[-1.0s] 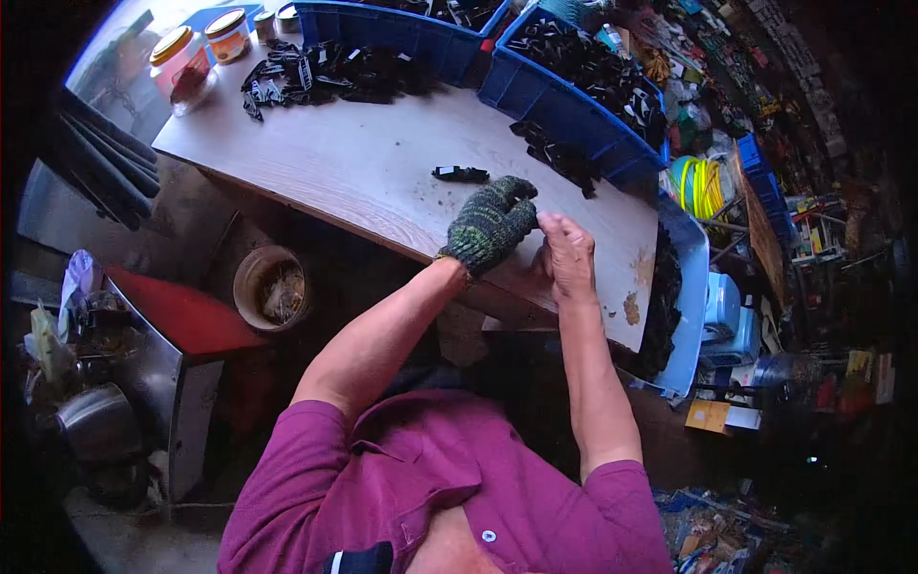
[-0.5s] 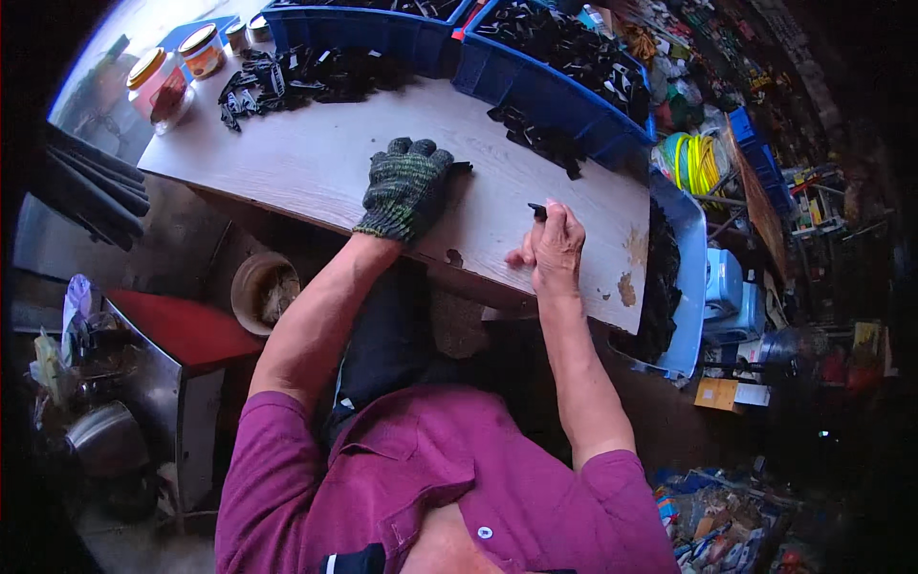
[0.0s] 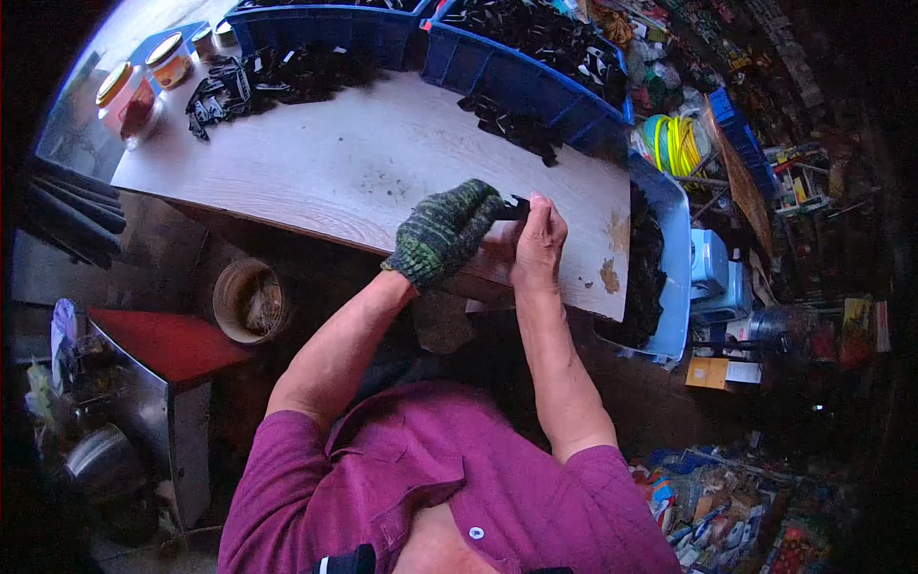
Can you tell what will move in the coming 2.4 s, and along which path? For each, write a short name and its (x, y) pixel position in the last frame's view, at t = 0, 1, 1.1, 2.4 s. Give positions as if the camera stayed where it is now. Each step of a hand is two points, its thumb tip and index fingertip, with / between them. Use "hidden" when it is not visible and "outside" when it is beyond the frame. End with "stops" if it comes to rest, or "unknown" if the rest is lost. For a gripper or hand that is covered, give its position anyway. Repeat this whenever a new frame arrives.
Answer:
left hand: (490, 208)/(491, 201) (322, 103)/(320, 88) (325, 106)/(324, 92) (457, 183)/(466, 160)
right hand: (538, 193)/(521, 210) (532, 193)/(522, 212) (535, 193)/(524, 212) (544, 165)/(541, 180)

